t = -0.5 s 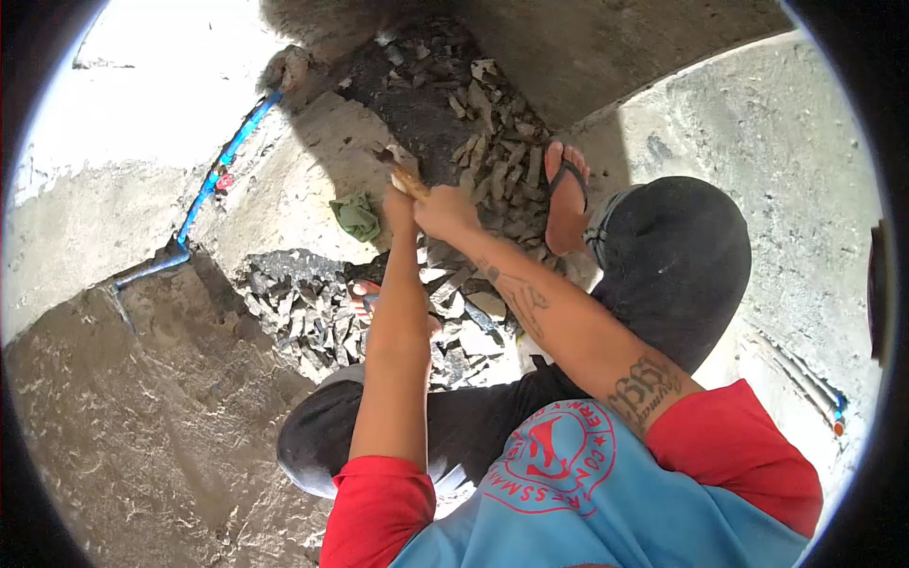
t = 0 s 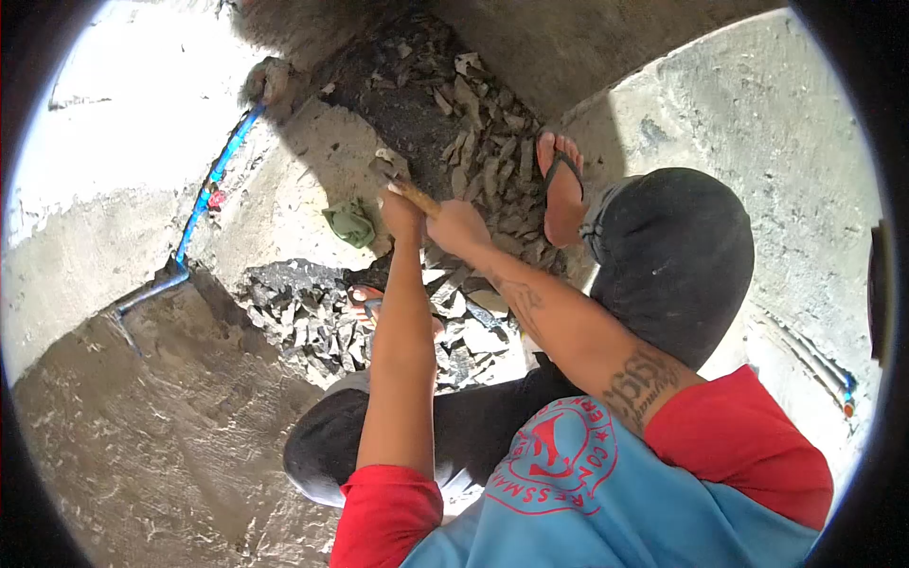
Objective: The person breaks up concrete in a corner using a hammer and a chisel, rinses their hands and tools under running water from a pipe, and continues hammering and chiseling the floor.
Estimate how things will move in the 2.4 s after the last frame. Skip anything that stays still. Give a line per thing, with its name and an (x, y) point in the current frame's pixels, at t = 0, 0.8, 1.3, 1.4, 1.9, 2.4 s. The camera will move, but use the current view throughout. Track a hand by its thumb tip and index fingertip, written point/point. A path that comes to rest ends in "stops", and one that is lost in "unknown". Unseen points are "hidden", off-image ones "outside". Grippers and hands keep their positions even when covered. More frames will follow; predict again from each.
claw hammer with wooden handle: (411, 192) (324, 187) (365, 184) (338, 174) stops
right hand: (426, 217)/(434, 218) (357, 210)/(366, 199) (388, 209)/(403, 203) (371, 206)/(382, 197) (373, 197)/(377, 182) (367, 202)/(373, 190)

